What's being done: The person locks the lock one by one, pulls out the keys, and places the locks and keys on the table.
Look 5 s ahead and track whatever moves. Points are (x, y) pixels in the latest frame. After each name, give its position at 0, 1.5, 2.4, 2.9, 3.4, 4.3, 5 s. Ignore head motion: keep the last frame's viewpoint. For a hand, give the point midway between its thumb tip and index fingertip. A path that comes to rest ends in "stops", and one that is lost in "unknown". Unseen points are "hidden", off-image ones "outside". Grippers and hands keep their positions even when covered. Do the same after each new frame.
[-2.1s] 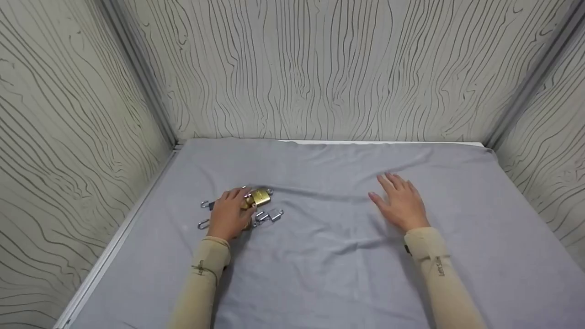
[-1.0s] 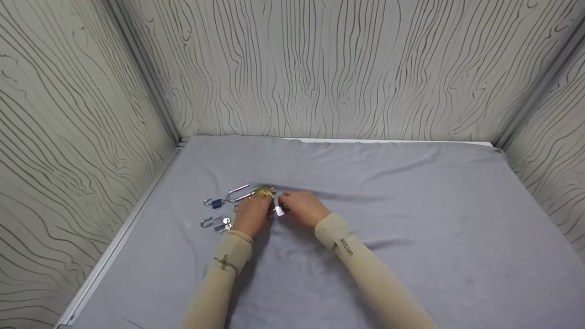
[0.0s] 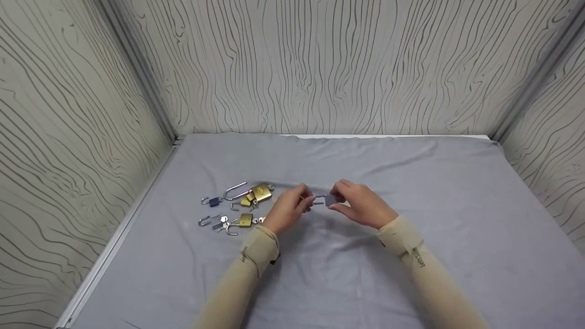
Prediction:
left hand: (320, 207) (331, 210) (336, 207) (342, 212) stops

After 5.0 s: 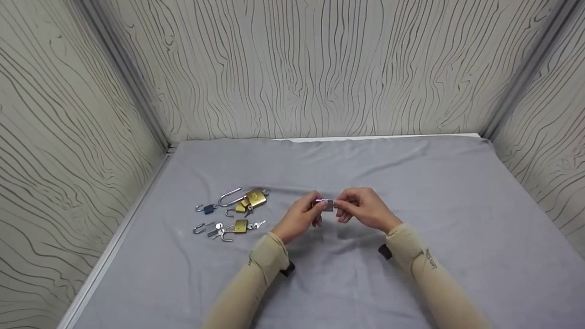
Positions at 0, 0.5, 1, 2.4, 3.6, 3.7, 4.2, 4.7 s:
small silver key set: (336, 204) (337, 203) (337, 205) (349, 203) (347, 212) stops
right hand: (341, 213) (343, 214) (341, 214) (359, 214) (336, 215) (333, 217) (336, 212) (339, 208)

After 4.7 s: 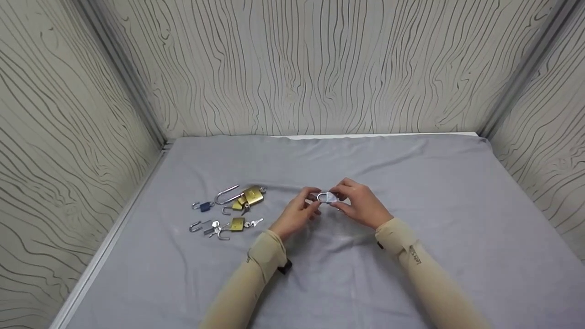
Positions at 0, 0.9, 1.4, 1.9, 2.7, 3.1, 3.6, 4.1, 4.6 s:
small silver padlock: (329, 197) (328, 209) stops
medium brass padlock: (237, 224) (237, 224) (237, 224) (237, 224) (239, 223) (259, 209) (292, 201) (317, 199) (321, 201)
silver keys on a ring: (253, 223) (253, 223) (253, 223) (253, 223) (253, 223) (270, 208) (304, 205) (330, 209) (335, 211)
left hand: (329, 205) (329, 218) (327, 218) (257, 226) (246, 230) (266, 217) (296, 210) (313, 224) (313, 213)
right hand: (336, 207) (334, 218) (333, 219) (302, 215) (273, 230) (272, 214) (295, 208) (320, 205) (326, 209)

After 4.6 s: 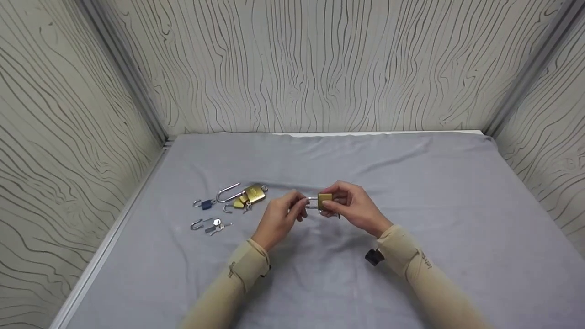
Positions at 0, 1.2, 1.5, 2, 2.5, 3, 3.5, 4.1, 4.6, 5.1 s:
medium brass padlock: (324, 201) (323, 207) (322, 205) (312, 201) (318, 205) (325, 212) (329, 212) (330, 220) (332, 225) (330, 226)
silver keys on a ring: (337, 210) (337, 216) (337, 213) (351, 203) (349, 216) (348, 223) stops
left hand: (316, 212) (329, 216) (328, 212) (321, 208) (325, 213) (331, 219) (334, 217) (327, 234) (329, 236) (281, 203)
right hand: (328, 208) (327, 215) (333, 213) (355, 210) (355, 222) (350, 222) (335, 223) (336, 230) (336, 236) (315, 213)

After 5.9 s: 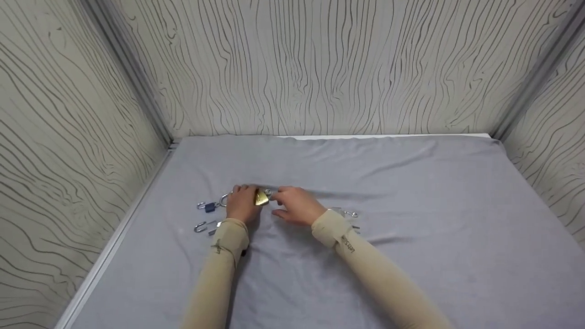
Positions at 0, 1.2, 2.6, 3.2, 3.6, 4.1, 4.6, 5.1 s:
large long-shackle brass padlock: (261, 197) (305, 194) (320, 199) (322, 201) (318, 203) (310, 198) (296, 196) (295, 196)
large padlock's key set: (270, 193) (320, 189) (337, 194) (337, 195) (334, 197) (326, 201) (324, 197) (318, 210)
left hand: (266, 204) (310, 197) (301, 201) (307, 203) (301, 203) (293, 201) (279, 197) (278, 198)
right hand: (279, 215) (306, 194) (324, 198) (322, 199) (320, 199) (329, 208) (332, 206) (323, 217)

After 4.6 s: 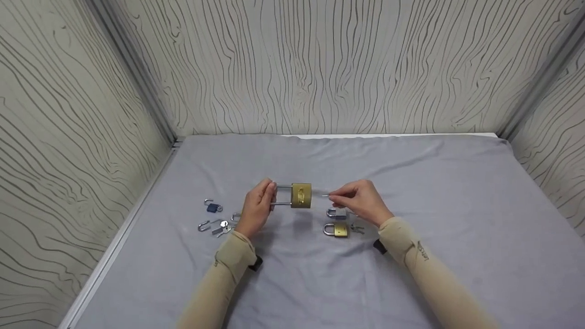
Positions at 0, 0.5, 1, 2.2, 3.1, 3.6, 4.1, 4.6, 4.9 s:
large long-shackle brass padlock: (300, 196) (299, 196) (299, 197) (306, 208) (306, 212) stops
large padlock's key set: (328, 197) (322, 210) (323, 213) hidden hidden hidden hidden hidden hidden
tiny brass padlock with keys: hidden hidden hidden hidden hidden (258, 214) (256, 209) (283, 198) (289, 197)
left hand: (283, 197) (282, 198) (282, 199) (287, 212) (281, 214) (265, 225) (262, 217) (293, 202) (302, 202)
right hand: (336, 206) (327, 217) (327, 211) (313, 219) (313, 222) (307, 215) (303, 212) (298, 209) (301, 207)

